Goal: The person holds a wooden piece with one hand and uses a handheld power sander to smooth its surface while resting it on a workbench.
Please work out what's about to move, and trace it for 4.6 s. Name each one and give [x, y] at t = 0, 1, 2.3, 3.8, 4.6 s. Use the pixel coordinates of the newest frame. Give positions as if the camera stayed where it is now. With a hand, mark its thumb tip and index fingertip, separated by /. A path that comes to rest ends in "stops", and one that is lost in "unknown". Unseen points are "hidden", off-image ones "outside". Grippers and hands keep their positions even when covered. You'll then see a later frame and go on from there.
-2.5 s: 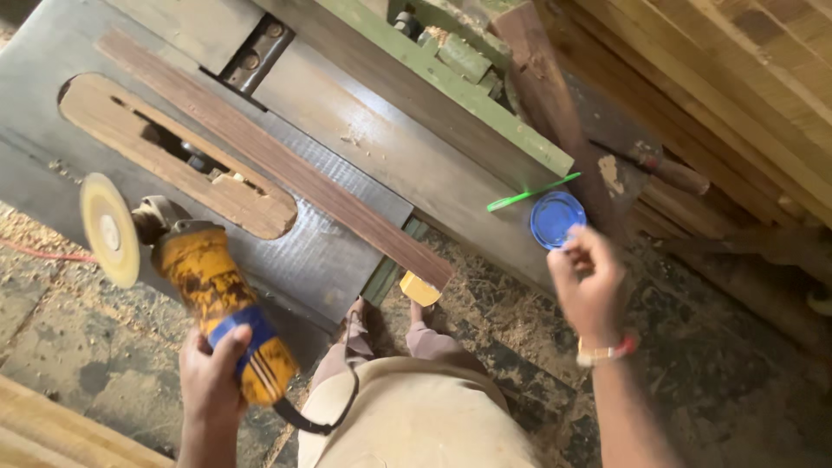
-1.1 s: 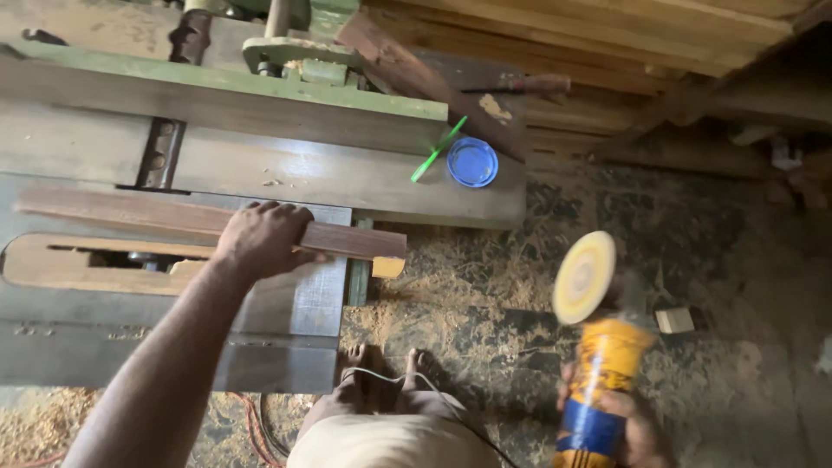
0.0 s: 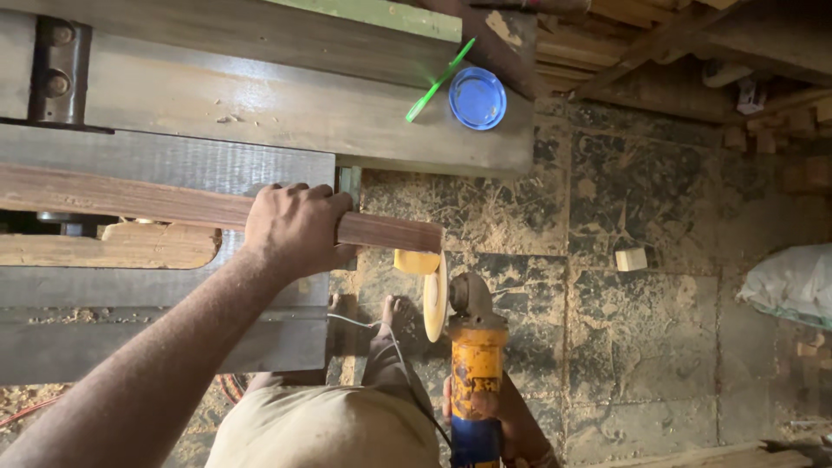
yellow and blue disc sander: [477, 358] [464, 345] [455, 347] [450, 348] [444, 344]
long brown wooden strip with yellow end block: [202, 208] [198, 224] [203, 234] stops
right hand: [476, 394]/[456, 367] [460, 373]/[442, 360] [445, 384]/[437, 354] [437, 382]/[425, 356] [427, 380]/[422, 347]

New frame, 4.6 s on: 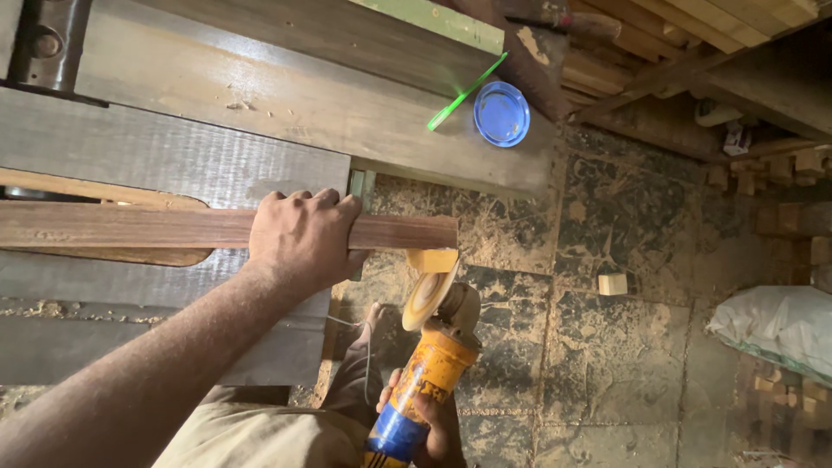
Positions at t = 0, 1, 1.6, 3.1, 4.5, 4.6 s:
yellow and blue disc sander: [438, 361] [469, 356] [477, 354] [454, 365] [465, 351] [458, 355]
right hand: [420, 398]/[414, 361] [460, 400]/[445, 367] [473, 396]/[454, 367] [439, 402]/[428, 370] [460, 393]/[446, 366] [450, 396]/[435, 373]

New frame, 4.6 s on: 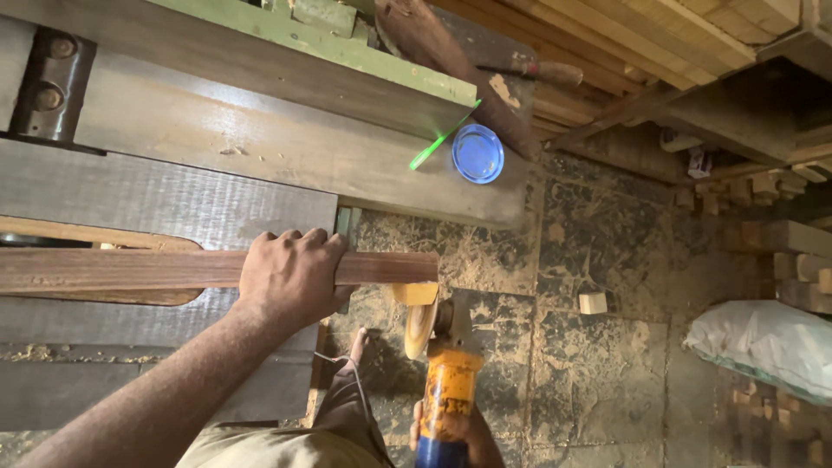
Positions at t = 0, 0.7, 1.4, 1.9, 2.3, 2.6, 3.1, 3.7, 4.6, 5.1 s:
yellow and blue disc sander: [451, 377] [435, 377] [442, 377] [458, 368] [472, 359] [478, 351] [505, 338] [521, 329] [520, 334] [515, 335]
long brown wooden strip with yellow end block: [195, 269] [198, 276] [199, 276] [197, 273] [191, 274] [189, 274] [175, 285] stops
left hand: [349, 286]/[335, 251] [351, 286]/[334, 248] [353, 288]/[335, 247] [350, 288]/[334, 255] [350, 290]/[332, 254] [351, 292]/[335, 260] [344, 307]/[326, 276] [358, 312]/[323, 279] stops
right hand: [445, 418]/[430, 395] [423, 419]/[413, 391] [432, 424]/[418, 393] [457, 410]/[438, 384] [480, 396]/[452, 389] [485, 388]/[458, 370] [526, 373]/[491, 349] [549, 361]/[510, 343] [547, 367]/[507, 348] [539, 365]/[502, 351]

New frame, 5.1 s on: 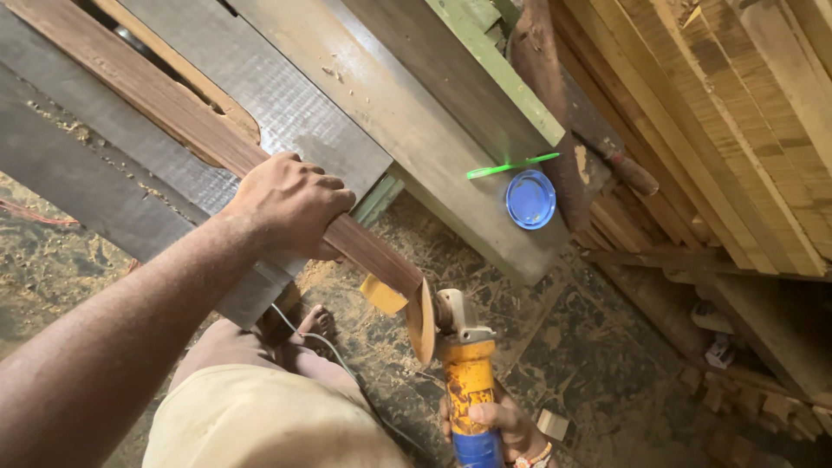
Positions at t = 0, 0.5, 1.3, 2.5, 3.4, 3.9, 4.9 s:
yellow and blue disc sander: [469, 372] [478, 366] [454, 343] [464, 371] [453, 368] [454, 371] [481, 375]
right hand: [477, 410]/[448, 382] [487, 404]/[453, 386] [460, 376]/[437, 357] [472, 412]/[441, 383] [459, 407]/[432, 375] [460, 412]/[433, 378] [489, 416]/[458, 401]

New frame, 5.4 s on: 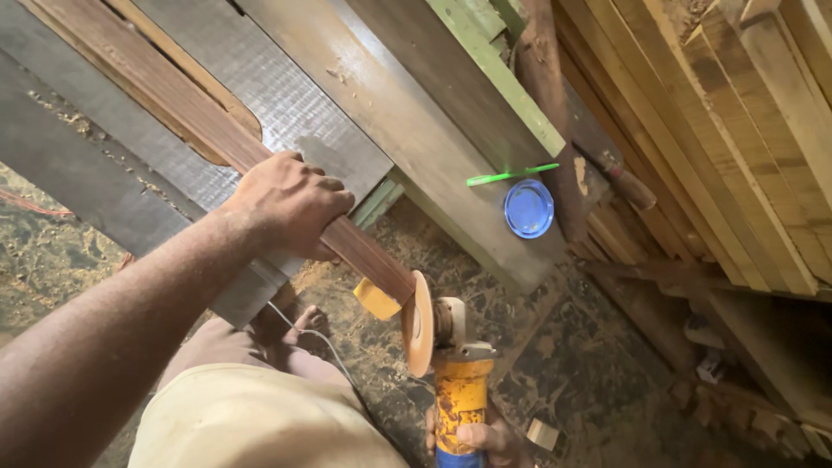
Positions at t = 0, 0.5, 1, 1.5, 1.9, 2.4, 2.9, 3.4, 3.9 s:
yellow and blue disc sander: [462, 389] [452, 383] [459, 381] [474, 365] [479, 363] [460, 376] [447, 378] [440, 379] [444, 373]
long brown wooden strip with yellow end block: [218, 131] [221, 128] [221, 131] [222, 132] [221, 135] [215, 126] [219, 118] [225, 118] [226, 114]
right hand: [467, 431]/[438, 396] [454, 422]/[428, 388] [462, 421]/[436, 388] [483, 404]/[453, 382] [487, 405]/[458, 388] [464, 421]/[438, 390] [444, 420]/[418, 395] [434, 418]/[414, 391] [437, 412]/[415, 388]

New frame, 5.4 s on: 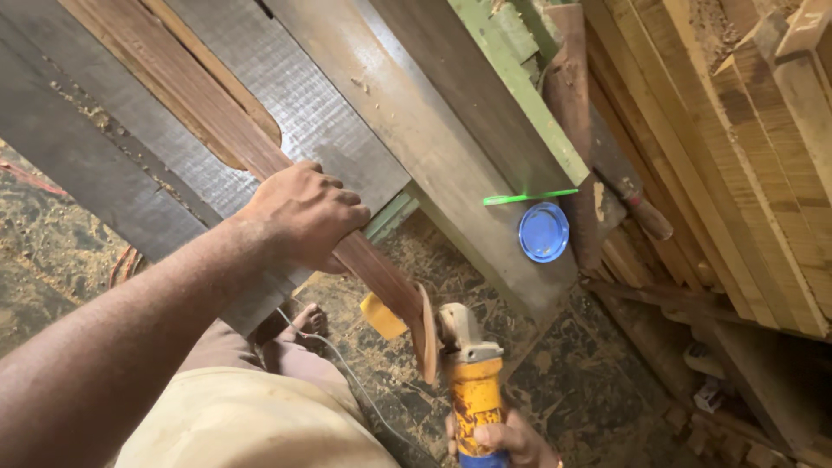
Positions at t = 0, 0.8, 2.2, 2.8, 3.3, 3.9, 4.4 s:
yellow and blue disc sander: [476, 389] [462, 390] [436, 418] [464, 399] [479, 392] [463, 418] [452, 416]
left hand: [356, 266]/[339, 229] [351, 266]/[342, 220] [354, 261]/[348, 213] [348, 268]/[343, 222] stops
right hand: [483, 434]/[456, 407] [466, 437]/[439, 399] [429, 463]/[411, 420] [467, 445]/[436, 420] [486, 437]/[455, 424] [470, 467]/[437, 416] [448, 460]/[426, 419]

